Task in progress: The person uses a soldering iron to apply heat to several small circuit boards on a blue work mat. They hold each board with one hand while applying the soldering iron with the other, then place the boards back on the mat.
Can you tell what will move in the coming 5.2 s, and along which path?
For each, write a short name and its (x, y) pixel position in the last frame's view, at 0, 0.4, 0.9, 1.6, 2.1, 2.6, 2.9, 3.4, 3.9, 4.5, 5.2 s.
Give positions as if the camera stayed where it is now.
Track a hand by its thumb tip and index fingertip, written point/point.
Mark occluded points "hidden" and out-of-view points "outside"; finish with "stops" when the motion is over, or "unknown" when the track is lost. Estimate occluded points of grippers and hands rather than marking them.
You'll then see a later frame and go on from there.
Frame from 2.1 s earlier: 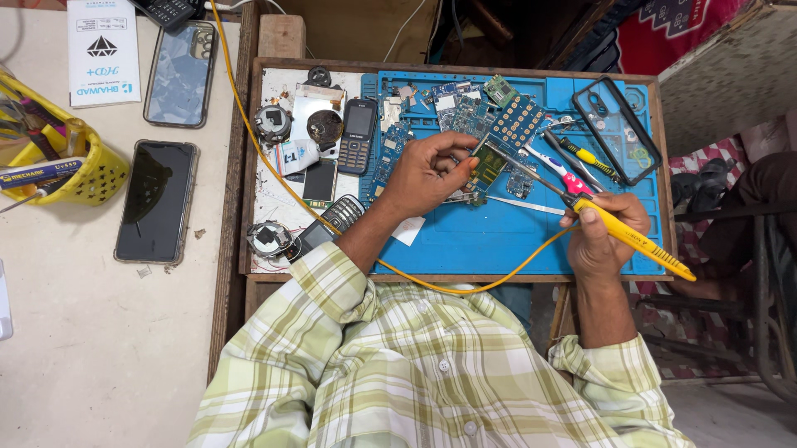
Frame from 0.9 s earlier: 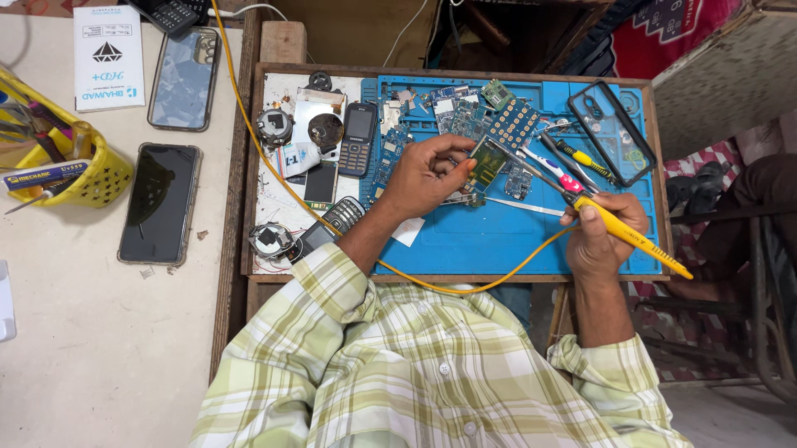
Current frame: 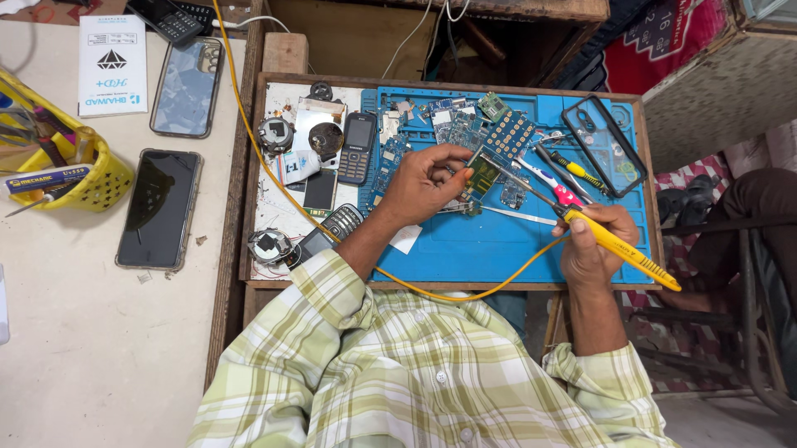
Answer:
yellow soldering iron: (582, 223) (582, 221) (582, 224) (576, 228) (584, 227) (622, 218) (622, 212) (614, 211) (605, 194) (594, 189) (588, 193)
blue and green keypad circuit board: (496, 154) (497, 153) (498, 153) (495, 153) (497, 153) (497, 143) (479, 130) (480, 129) (473, 119) (468, 101) (460, 102)
left hand: (468, 175)/(472, 157) (469, 175)/(472, 157) (469, 176)/(472, 158) (469, 176)/(471, 159) (469, 175)/(472, 157) (468, 171)/(470, 150) (461, 161)/(460, 144) (461, 161)/(459, 142) (459, 148)/(458, 131) (455, 136)/(454, 112) (452, 138)/(442, 115)
right hand: (580, 223)/(585, 214) (580, 222)/(587, 214) (581, 224)/(589, 215) (570, 225)/(582, 216) (580, 227)/(592, 215) (627, 216)/(631, 213) (626, 209)/(626, 211) (618, 207)/(622, 205) (608, 191)/(618, 178) (593, 188)/(604, 182) (582, 192)/(594, 184)

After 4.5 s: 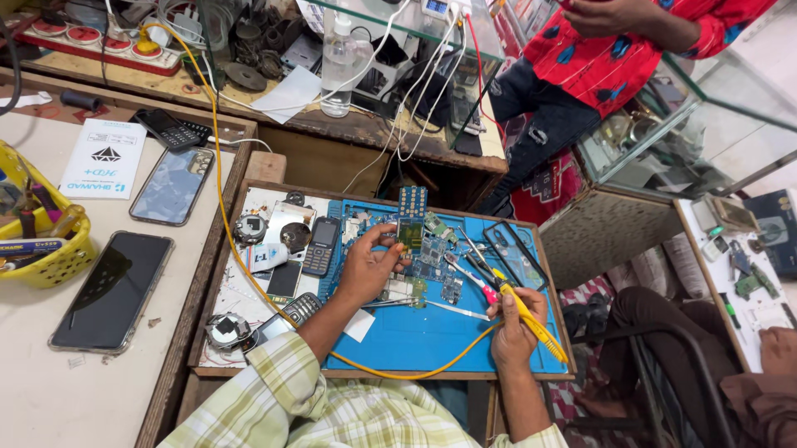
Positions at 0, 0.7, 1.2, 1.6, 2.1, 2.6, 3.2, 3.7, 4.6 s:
yellow soldering iron: (511, 296) (506, 299) (507, 304) (500, 310) (483, 319) stops
blue and green keypad circuit board: (411, 221) (404, 221) (399, 224) (401, 228) (416, 247) stops
left hand: (400, 247)/(400, 229) (397, 249)/(390, 230) (400, 254)/(393, 240) (401, 259)/(396, 245) (410, 277)/(407, 260) stops
right hand: (509, 296)/(517, 291) (502, 298)/(510, 293) (500, 305)/(514, 298) (493, 310)/(509, 305) (477, 323)/(493, 315) stops

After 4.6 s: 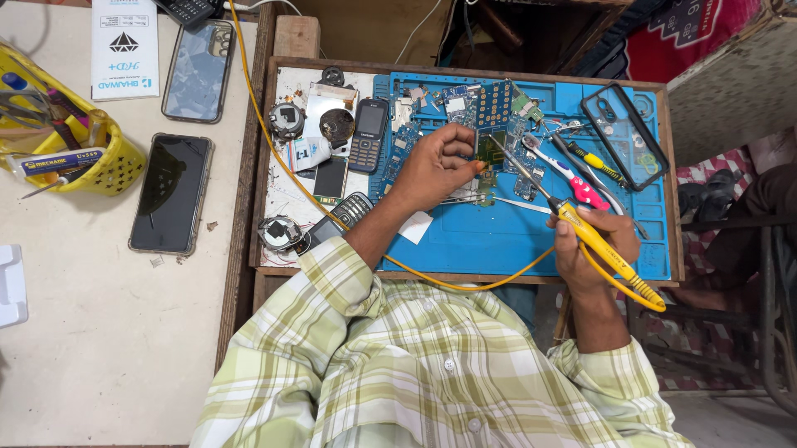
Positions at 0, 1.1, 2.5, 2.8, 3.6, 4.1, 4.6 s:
yellow soldering iron: (573, 218) (574, 219) (576, 217) (573, 217) (570, 225) (623, 196) (597, 198)
blue and green keypad circuit board: (492, 128) (492, 130) (492, 126) (492, 127) (492, 129) (506, 197) (519, 195)
left hand: (480, 166)/(479, 146) (478, 167)/(476, 146) (474, 163)/(475, 137) (475, 163)/(475, 135) (475, 168)/(475, 133) (491, 174)/(501, 171) (495, 175)/(505, 169)
right hand: (563, 221)/(586, 213) (567, 221)/(588, 214) (569, 219)/(590, 209) (565, 217)/(582, 209) (561, 224)/(577, 218) (593, 206)/(621, 200) (538, 233)/(595, 204)

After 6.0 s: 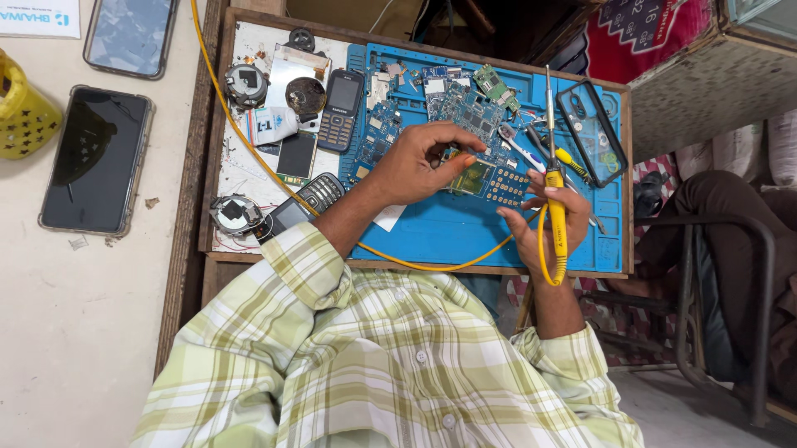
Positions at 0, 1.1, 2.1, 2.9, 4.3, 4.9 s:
yellow soldering iron: (554, 185) (530, 175) (529, 171) (528, 176) (535, 170) (541, 170)
blue and green keypad circuit board: (487, 182) (470, 166) (469, 163) (469, 167) (475, 168) (480, 173)
left hand: (471, 162)/(481, 149) (448, 134)/(456, 122) (446, 131)/(449, 116) (448, 137)/(455, 120) (451, 149)/(456, 130) (451, 175)/(463, 152)
right hand: (500, 214)/(553, 188) (480, 198)/(524, 175) (480, 196)/(523, 173) (481, 198)/(524, 177) (495, 191)/(529, 172) (503, 187)/(539, 172)

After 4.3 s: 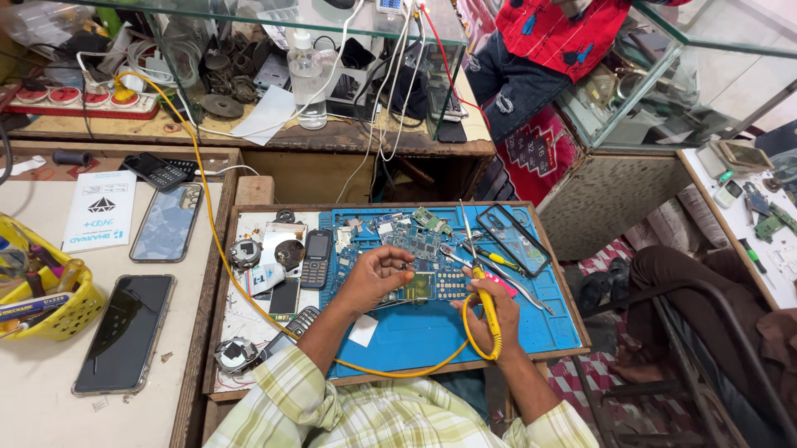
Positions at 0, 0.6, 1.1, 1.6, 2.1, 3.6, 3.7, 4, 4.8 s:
yellow soldering iron: (481, 279) (485, 277) (485, 286) (475, 287) (473, 286) (470, 289) stops
blue and green keypad circuit board: (433, 286) (439, 290) (436, 306) (433, 302) stops
left hand: (411, 275)/(411, 260) (416, 296)/(422, 276) (416, 330)/(423, 303) (414, 328)/(420, 300) (414, 329)/(422, 296) (414, 315)/(425, 301) stops
right hand: (456, 302)/(475, 281) (460, 298)/(482, 280) (455, 307)/(483, 290) (435, 353)/(472, 294) (433, 352)/(469, 293) (430, 352)/(466, 296) stops

